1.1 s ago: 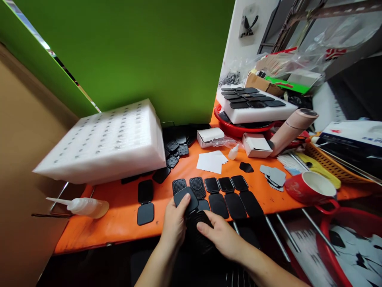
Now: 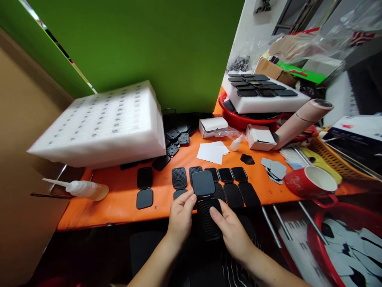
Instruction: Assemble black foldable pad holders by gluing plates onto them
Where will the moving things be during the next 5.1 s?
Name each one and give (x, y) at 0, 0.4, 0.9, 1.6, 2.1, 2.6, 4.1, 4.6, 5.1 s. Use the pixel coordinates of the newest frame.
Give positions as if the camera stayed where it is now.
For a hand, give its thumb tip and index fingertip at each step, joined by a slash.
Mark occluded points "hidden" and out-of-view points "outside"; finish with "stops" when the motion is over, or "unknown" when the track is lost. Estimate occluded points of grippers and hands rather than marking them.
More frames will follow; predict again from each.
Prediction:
black foldable pad holder: (207, 202) (206, 201) (208, 201) (211, 200) (211, 200) (211, 207) (216, 225) (214, 224) (216, 229)
dark gray square pad: (204, 183) (203, 183) (205, 183) (208, 182) (208, 182) (212, 190) hidden (215, 208) (218, 201)
left hand: (197, 195)/(203, 186) (198, 194)/(203, 188) (199, 194)/(206, 193) (201, 194)/(209, 192) (204, 199)/(207, 188) (213, 215)/(213, 191) (219, 236)/(227, 218) (221, 230)/(227, 205) (222, 215)/(226, 204)
right hand: (211, 207)/(201, 202) (211, 207)/(201, 201) (212, 207)/(202, 204) (215, 204)/(205, 201) (213, 205)/(204, 201) (228, 194)/(222, 191) (219, 209)/(215, 210) (225, 210)/(212, 211) (231, 214)/(218, 211)

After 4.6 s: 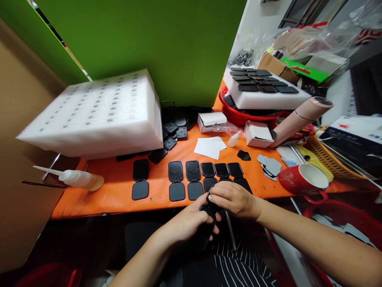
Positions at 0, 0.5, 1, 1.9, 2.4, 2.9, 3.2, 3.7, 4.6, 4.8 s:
black foldable pad holder: (207, 215) (209, 220) (207, 220) (205, 229) (209, 226) (210, 228) (210, 226) (206, 224) (202, 227) (202, 227)
dark gray square pad: (209, 200) (213, 193) (210, 197) (217, 202) (227, 201) (228, 202) (225, 198) (221, 199) stops
left hand: (214, 221)/(221, 198) (215, 207)/(220, 197) (215, 204)/(219, 199) (213, 211)/(222, 204) (215, 208)/(224, 199) (217, 208)/(224, 197) (216, 206)/(221, 193) (216, 210)/(219, 200) (210, 205)/(212, 201) (209, 205)/(212, 200)
right hand: (219, 202)/(206, 203) (225, 207)/(212, 203) (220, 207)/(213, 203) (232, 212)/(218, 210) (232, 205)/(226, 206) (232, 201)/(229, 201) (230, 201)/(223, 200) (229, 203)/(221, 201) (225, 205)/(219, 200) (224, 201)/(222, 197)

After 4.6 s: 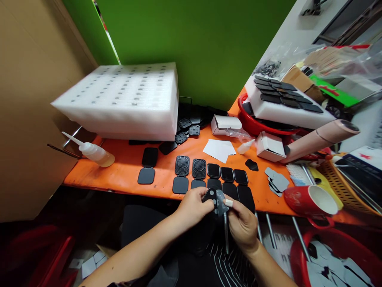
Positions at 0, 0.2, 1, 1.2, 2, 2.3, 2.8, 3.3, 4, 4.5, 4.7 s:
black foldable pad holder: (207, 219) (208, 220) (211, 226) (217, 231) (175, 177) (173, 174) stops
black foldable pad holder: (148, 167) (148, 167) (148, 167) (148, 167) (148, 167) (141, 161) (146, 165) stops
black foldable pad holder: (168, 147) (168, 147) (168, 147) (168, 147) (168, 147) (168, 147) (177, 147) (191, 175) (198, 182) stops
dark gray square pad: (221, 203) (223, 202) (224, 200) (222, 199) (243, 176) (241, 175) (236, 176) (235, 177) (225, 165) (220, 167) (220, 169)
left hand: (213, 203)/(215, 200) (212, 203)/(215, 199) (213, 201)/(215, 190) (214, 202)/(215, 190) (169, 161)/(173, 156) (167, 154)/(171, 151) (179, 152)/(175, 143) (195, 181)/(198, 169) (202, 186)/(202, 176) stops
right hand: (227, 207)/(223, 200) (227, 203)/(225, 198) (227, 195)/(229, 192) (223, 195)/(224, 193) (246, 178)/(248, 177) (243, 177)/(244, 176) (240, 177)/(240, 176) (237, 176)/(238, 174) (222, 184)/(228, 171) (233, 179)/(227, 179) (233, 180)/(230, 182)

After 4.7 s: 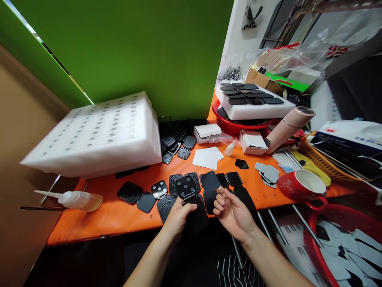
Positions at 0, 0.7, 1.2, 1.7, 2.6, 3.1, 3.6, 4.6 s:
black foldable pad holder: (192, 199) (188, 167) (205, 205) (207, 208) (206, 207) (209, 178) (191, 158) (191, 158)
dark gray square pad: (209, 181) (226, 173) (220, 160) (222, 162) (212, 165) (225, 149) (220, 143) (212, 168)
left hand: (196, 206)/(195, 195) (192, 175)/(189, 164) (206, 209)/(202, 190) (210, 218)/(209, 203) (210, 225)/(212, 212) (173, 211)/(175, 203) (151, 202)/(135, 193) (167, 206)/(165, 195)
right hand: (224, 189)/(221, 192) (233, 189)/(232, 182) (216, 183)/(223, 166) (217, 183)/(225, 168) (214, 181)/(214, 168) (218, 163)/(227, 153) (206, 162)/(220, 148) (204, 194)/(216, 174)

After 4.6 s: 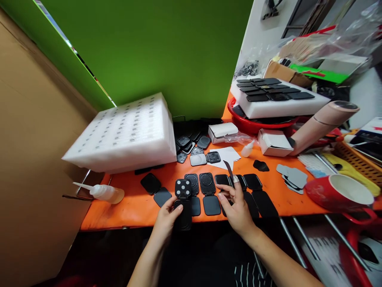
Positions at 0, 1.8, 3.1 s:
black foldable pad holder: (183, 203) (283, 193) (282, 196)
black foldable pad holder: (156, 191) (158, 193) (236, 219)
dark gray square pad: (229, 169) (293, 179) (249, 162)
left hand: (184, 205)/(181, 194) (173, 203)/(169, 198) (229, 233)/(233, 220)
right hand: (221, 195)/(233, 175) (283, 197)/(292, 185) (242, 186)/(252, 169)

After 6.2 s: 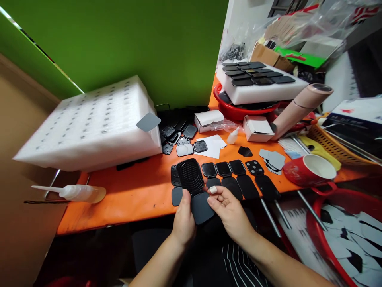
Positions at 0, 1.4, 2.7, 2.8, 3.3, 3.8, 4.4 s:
black foldable pad holder: (196, 191) (204, 193) (213, 209) (213, 208) (210, 206) (207, 194) (206, 201)
right hand: (209, 197)/(209, 192) (207, 207)/(198, 202) (209, 210)/(206, 209) (209, 210)/(208, 209) (207, 207)/(206, 206) (208, 206)/(201, 204) (222, 222)/(214, 228)

